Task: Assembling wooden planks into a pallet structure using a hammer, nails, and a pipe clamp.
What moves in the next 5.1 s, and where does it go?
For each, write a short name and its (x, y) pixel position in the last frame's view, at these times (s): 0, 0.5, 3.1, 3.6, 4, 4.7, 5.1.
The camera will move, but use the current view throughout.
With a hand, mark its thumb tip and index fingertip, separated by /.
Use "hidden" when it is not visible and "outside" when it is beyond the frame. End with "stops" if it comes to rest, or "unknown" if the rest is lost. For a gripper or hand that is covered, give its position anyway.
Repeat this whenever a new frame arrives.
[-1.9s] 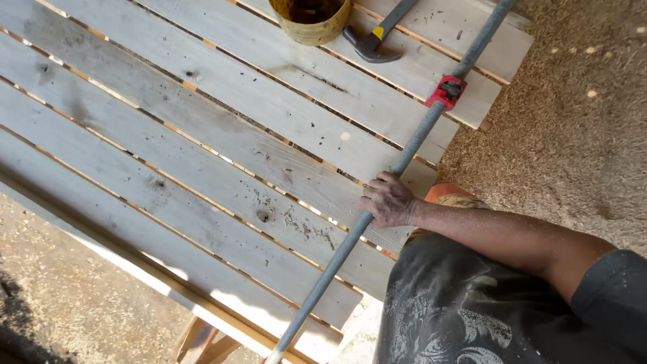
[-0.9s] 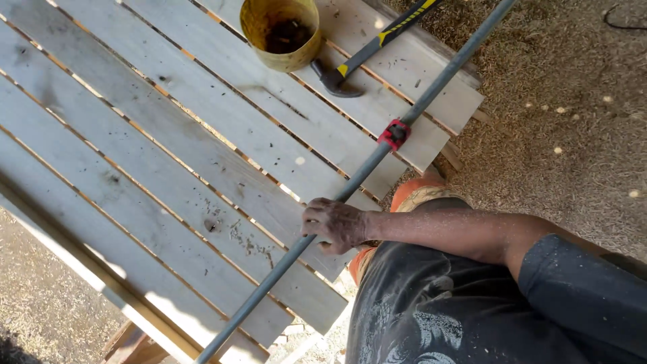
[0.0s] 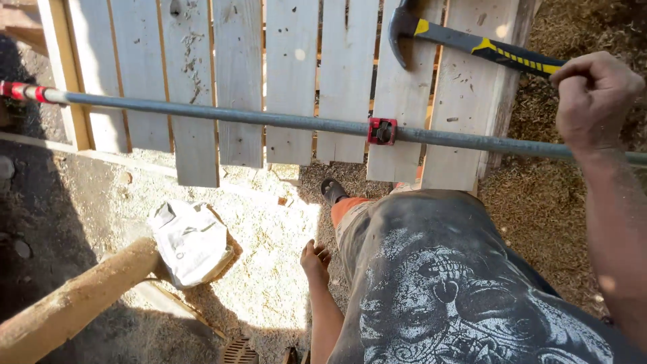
black and yellow claw hammer: (475, 45) (475, 45) (475, 45) (475, 45) (475, 45) (458, 61) (465, 85)
small metal nail: hidden hidden hidden hidden outside (382, 101) (359, 178)
left hand: (308, 243)/(313, 239) (297, 256)/(303, 254) unknown
right hand: (579, 71)/(562, 80) (496, 116)/(479, 117) outside outside outside (434, 86)/(451, 44) (459, 119)/(469, 108)

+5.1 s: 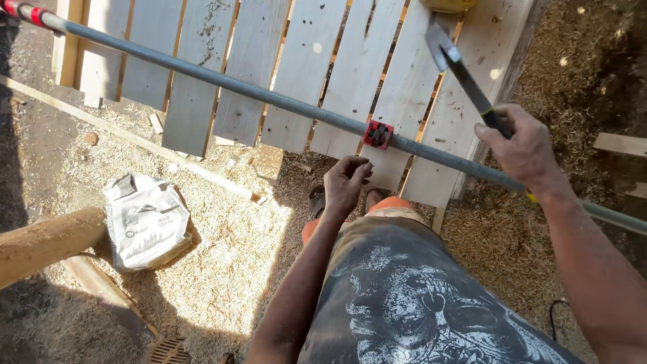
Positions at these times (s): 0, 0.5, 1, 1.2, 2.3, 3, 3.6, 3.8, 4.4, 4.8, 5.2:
black and yellow claw hammer: (483, 106) (473, 224) (443, 196) (482, 218) (519, 259) (440, 196) (516, 100) stops
left hand: (368, 164)/(368, 161) (389, 153)/(389, 147) (385, 157)/(387, 151) (374, 166)/(375, 157) (365, 173)/(369, 168) (366, 176)/(368, 171) (374, 183)/(370, 176) (375, 184)/(368, 176) (372, 187)/(359, 182) stops
right hand: (480, 129)/(488, 123) (462, 236)/(467, 222) (442, 218)/(452, 216) (460, 233)/(465, 221) (471, 246)/(472, 236) (443, 219)/(455, 220) (539, 56)/(560, 33) outside outside outside outside

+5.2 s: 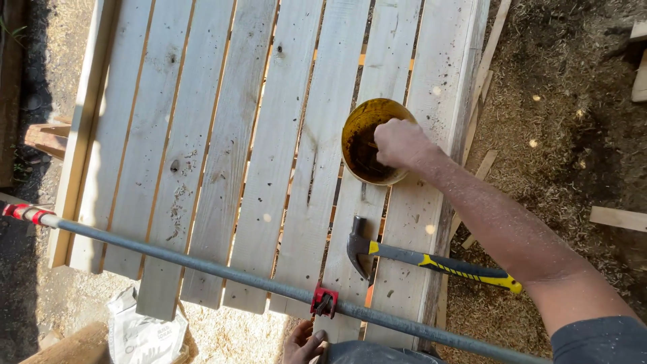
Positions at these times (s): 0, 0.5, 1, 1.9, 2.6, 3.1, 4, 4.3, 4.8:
black and yellow claw hammer: (425, 260) (425, 260) (425, 260) (425, 260) (426, 253) (353, 347) (339, 346) (345, 319) (337, 317)
small bunch of nails: hidden hidden (329, 252) (302, 348) (284, 314) hidden hidden hidden hidden
left hand: (321, 330)/(315, 318) (322, 333)/(317, 321) (260, 301)/(278, 278) (293, 349)/(306, 336) (280, 317)/(283, 308) (289, 297)/(288, 292) (278, 350)/(276, 344) (277, 352)/(276, 347) (275, 347)/(276, 341)
right hand: (383, 153)/(390, 150) (393, 153)/(394, 149) (333, 261)/(332, 260) (300, 347)/(303, 341) (417, 269)/(438, 246) outside/(369, 359) (347, 363)/(359, 352) (358, 338)/(370, 332) (348, 337)/(359, 328)

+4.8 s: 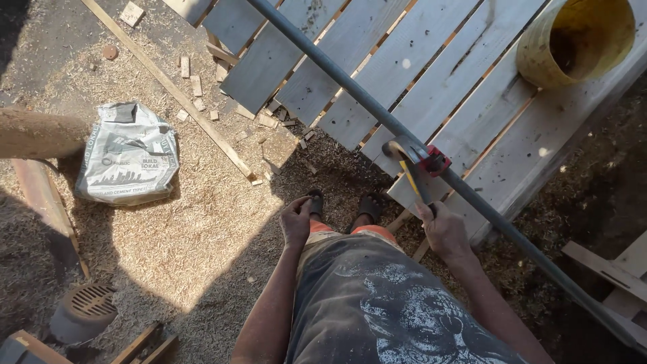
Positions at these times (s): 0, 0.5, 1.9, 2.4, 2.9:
long gray pipe clamp with red jaws: (391, 123) (391, 123) (391, 123) (408, 127) (402, 121)
black and yellow claw hammer: (418, 185) (419, 196) (562, 157) stops
left hand: (309, 201)/(309, 198) (313, 205)/(312, 202) (543, 0)/(522, 7) (201, 63)/(216, 74) outside
right hand: (420, 206)/(424, 206) (421, 216)/(425, 219) (491, 233)/(484, 235) (364, 130)/(386, 116) (360, 86)/(372, 108)

